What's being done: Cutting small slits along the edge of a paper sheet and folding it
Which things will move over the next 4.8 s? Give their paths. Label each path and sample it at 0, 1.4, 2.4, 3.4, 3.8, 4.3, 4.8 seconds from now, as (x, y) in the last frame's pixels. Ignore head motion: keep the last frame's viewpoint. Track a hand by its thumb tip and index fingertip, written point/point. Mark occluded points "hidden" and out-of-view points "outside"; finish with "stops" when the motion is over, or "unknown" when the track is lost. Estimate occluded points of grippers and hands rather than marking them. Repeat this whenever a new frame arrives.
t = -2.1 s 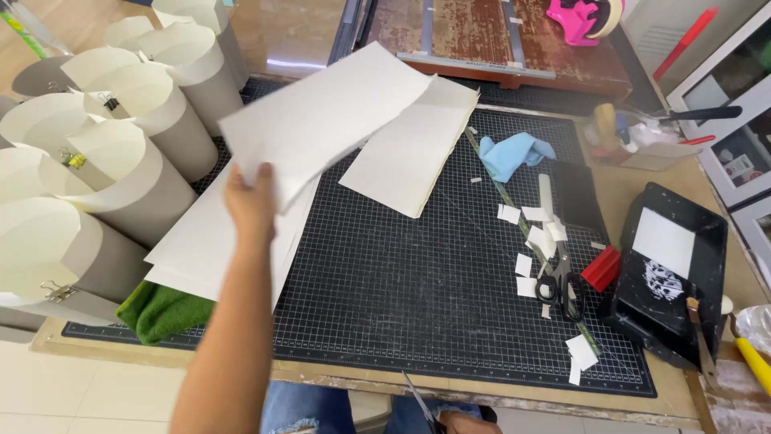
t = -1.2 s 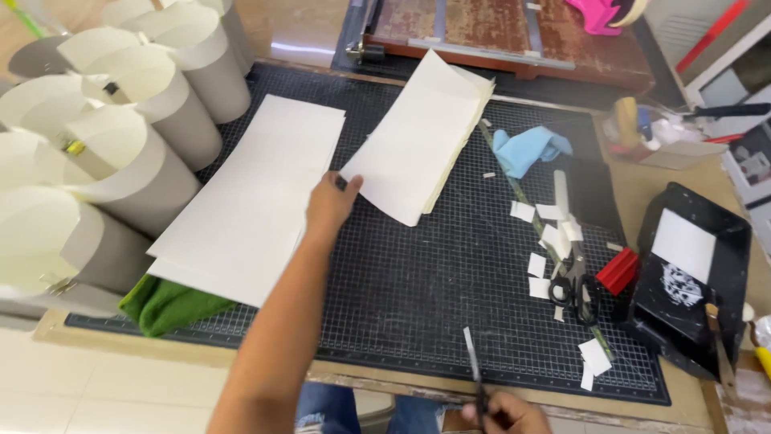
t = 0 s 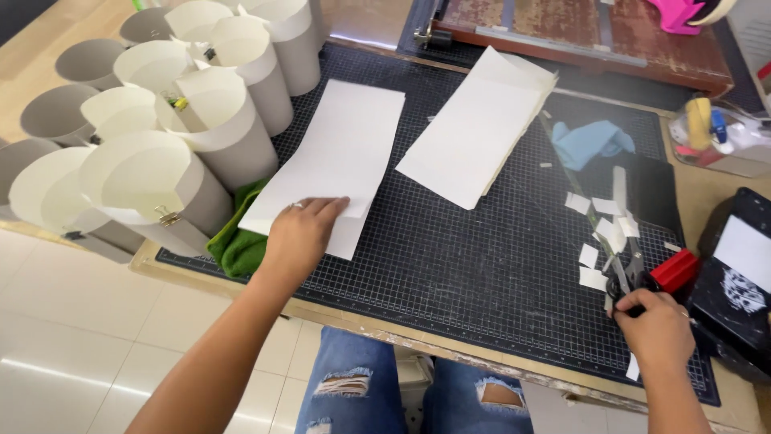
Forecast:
black-handled scissors: (626, 289) (611, 281) stops
long white paper sheet: (337, 163) (448, 246) stops
left hand: (326, 222)/(345, 200) (362, 277)/(381, 238) (507, 314)/(501, 311) (503, 301)/(496, 301) (501, 303)/(494, 302) stops
right hand: (616, 312)/(619, 312) (547, 314)/(540, 298) (550, 328)/(548, 325) (555, 320)/(553, 321) (559, 319)/(556, 321) stops

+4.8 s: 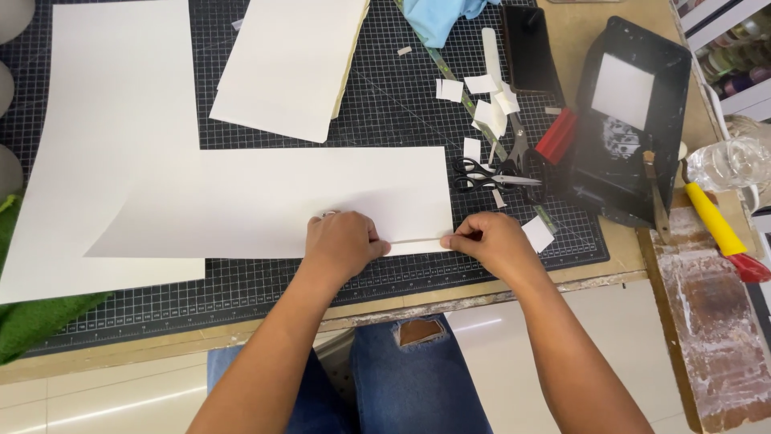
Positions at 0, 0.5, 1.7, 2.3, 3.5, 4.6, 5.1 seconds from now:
left hand: (380, 245)/(373, 249) (381, 244)/(373, 246) (378, 245)/(372, 246) (378, 246)/(371, 244) (357, 248)/(348, 249) (363, 256)/(346, 251) (347, 256)/(340, 258)
right hand: (448, 244)/(453, 244) (447, 243)/(452, 243) (446, 248)/(457, 238) (449, 246)/(447, 241) (421, 278)/(415, 249) (373, 296)/(389, 251) (412, 289)/(434, 247)

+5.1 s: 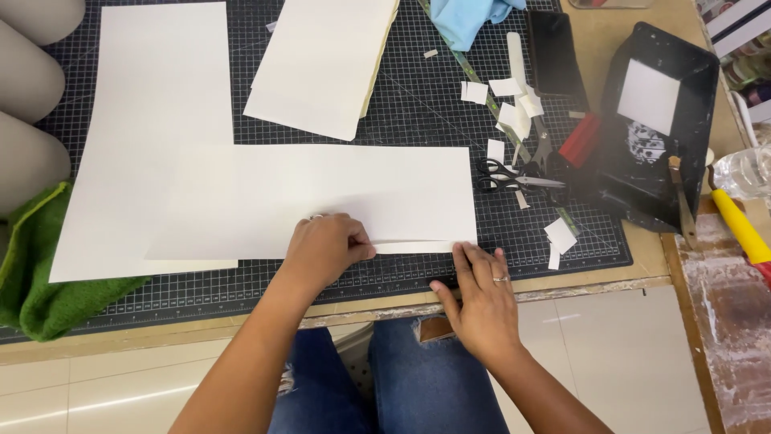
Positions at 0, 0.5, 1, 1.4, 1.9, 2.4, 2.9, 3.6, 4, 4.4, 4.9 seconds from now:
long white paper sheet: (319, 201) (327, 214) (342, 206) stops
left hand: (371, 250)/(363, 253) (378, 256)/(376, 256) (359, 255)/(353, 253) (356, 250)/(350, 252) (352, 248)/(347, 251) stops
right hand: (434, 285)/(456, 245) (409, 253)/(407, 248) (428, 246)/(427, 243) (430, 240)/(427, 237) (435, 241)/(435, 234) (439, 242)/(432, 239) (399, 280)/(413, 244) (421, 276)/(440, 238) (459, 266)/(485, 234) (402, 281)/(414, 251) (392, 290)/(409, 252)

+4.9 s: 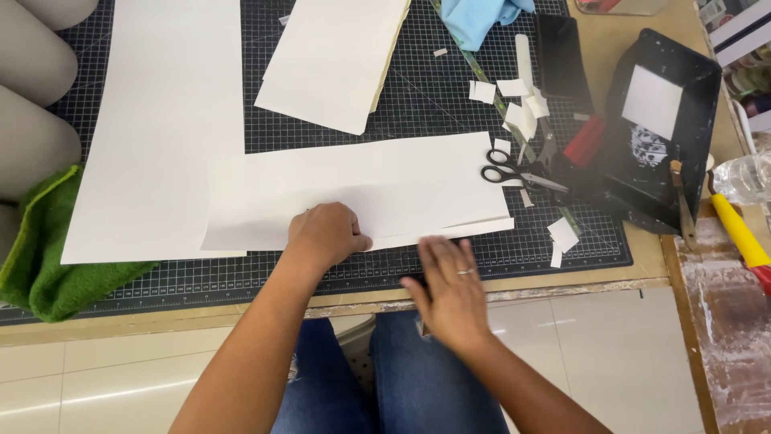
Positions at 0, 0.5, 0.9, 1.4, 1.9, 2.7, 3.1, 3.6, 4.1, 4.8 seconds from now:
long white paper sheet: (352, 195) (352, 196) (333, 214) (374, 185) (384, 185) stops
left hand: (361, 239)/(355, 244) (360, 239)/(354, 242) (337, 267)/(328, 268) (390, 238)/(382, 237) (378, 246)/(375, 243) (362, 236)/(350, 237) (360, 238)/(350, 239) stops
right hand: (401, 282)/(419, 246) (491, 246)/(515, 225) (477, 220)/(491, 213) (514, 182)/(550, 161) (421, 223)/(421, 217) (418, 221)/(418, 216) (444, 227)/(436, 223) (458, 236)/(446, 222) (457, 241)/(444, 225) (449, 249)/(434, 232)

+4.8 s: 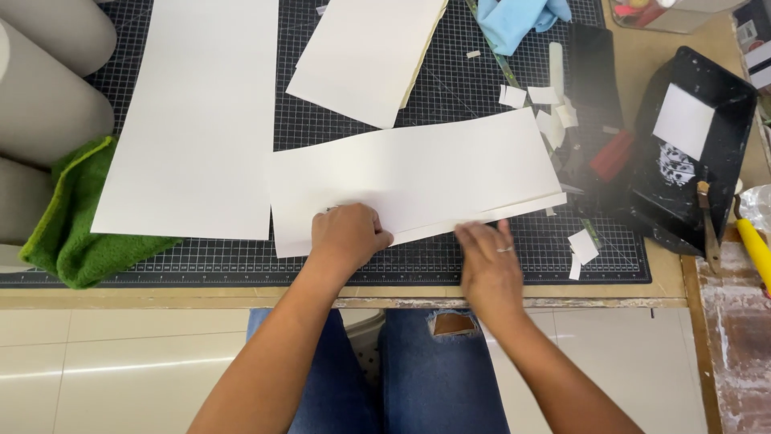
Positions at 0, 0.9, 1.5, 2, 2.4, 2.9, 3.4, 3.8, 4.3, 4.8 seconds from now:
left hand: (380, 234)/(376, 236) (360, 243)/(352, 243) (360, 243)/(351, 243) (355, 244)/(348, 245) (339, 261)/(338, 256) (339, 254)/(331, 253) (330, 255)/(326, 253) (330, 255)/(325, 255) (331, 266)/(326, 258) (345, 260)/(340, 259)
right hand: (470, 251)/(456, 233) (420, 263)/(407, 237) (418, 264)/(406, 239) (417, 264)/(421, 239) (434, 254)/(446, 228) (424, 266)/(412, 242) (397, 269)/(401, 241) (360, 279)/(366, 248) (448, 235)/(450, 212) (483, 199)/(480, 197)

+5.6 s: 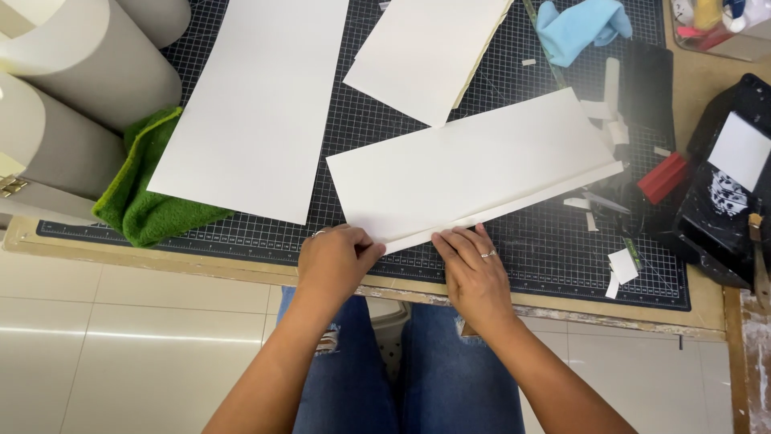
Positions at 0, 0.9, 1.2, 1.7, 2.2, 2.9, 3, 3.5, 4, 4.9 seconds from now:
left hand: (377, 248)/(369, 248) (364, 250)/(357, 251) (362, 250)/(356, 248) (363, 251)/(356, 248) (364, 250)/(356, 248) (360, 251)/(352, 249) (361, 249)/(352, 246) (339, 248)/(345, 243) (356, 269)/(365, 262) (364, 254)/(353, 255)
right hand: (445, 256)/(432, 237) (440, 258)/(429, 235) (420, 267)/(413, 242) (466, 241)/(476, 217) (396, 274)/(396, 248) (396, 276)/(391, 247) (397, 277)/(387, 248) (400, 283)/(379, 254) stops

